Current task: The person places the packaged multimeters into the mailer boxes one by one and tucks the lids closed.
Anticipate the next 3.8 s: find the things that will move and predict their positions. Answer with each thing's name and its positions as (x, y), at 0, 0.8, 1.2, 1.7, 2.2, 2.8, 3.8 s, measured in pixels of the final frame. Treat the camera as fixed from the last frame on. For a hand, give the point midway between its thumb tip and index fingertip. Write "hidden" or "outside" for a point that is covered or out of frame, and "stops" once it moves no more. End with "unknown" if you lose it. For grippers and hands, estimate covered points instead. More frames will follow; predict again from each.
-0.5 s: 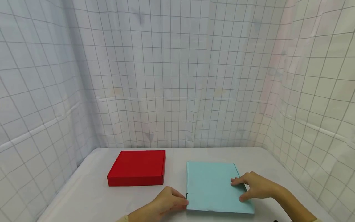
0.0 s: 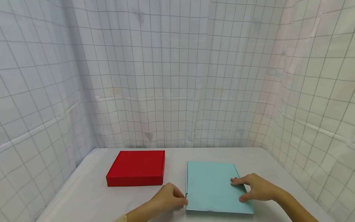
left hand: (181, 200) (190, 192) (190, 192) (191, 192) (191, 192) (190, 192) (189, 196)
right hand: (229, 191) (240, 191) (246, 202) (246, 203) (246, 204) (242, 198) (232, 197)

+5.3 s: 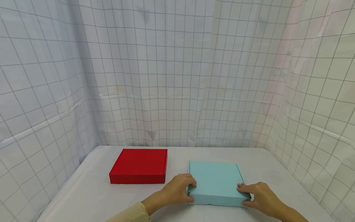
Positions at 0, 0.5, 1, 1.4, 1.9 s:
light blue mailer box: (216, 183) (216, 182) (215, 182) (215, 181) (213, 176)
left hand: (191, 194) (191, 193) (186, 184) (185, 184) (185, 178)
right hand: (234, 197) (235, 196) (237, 186) (237, 185) (234, 177)

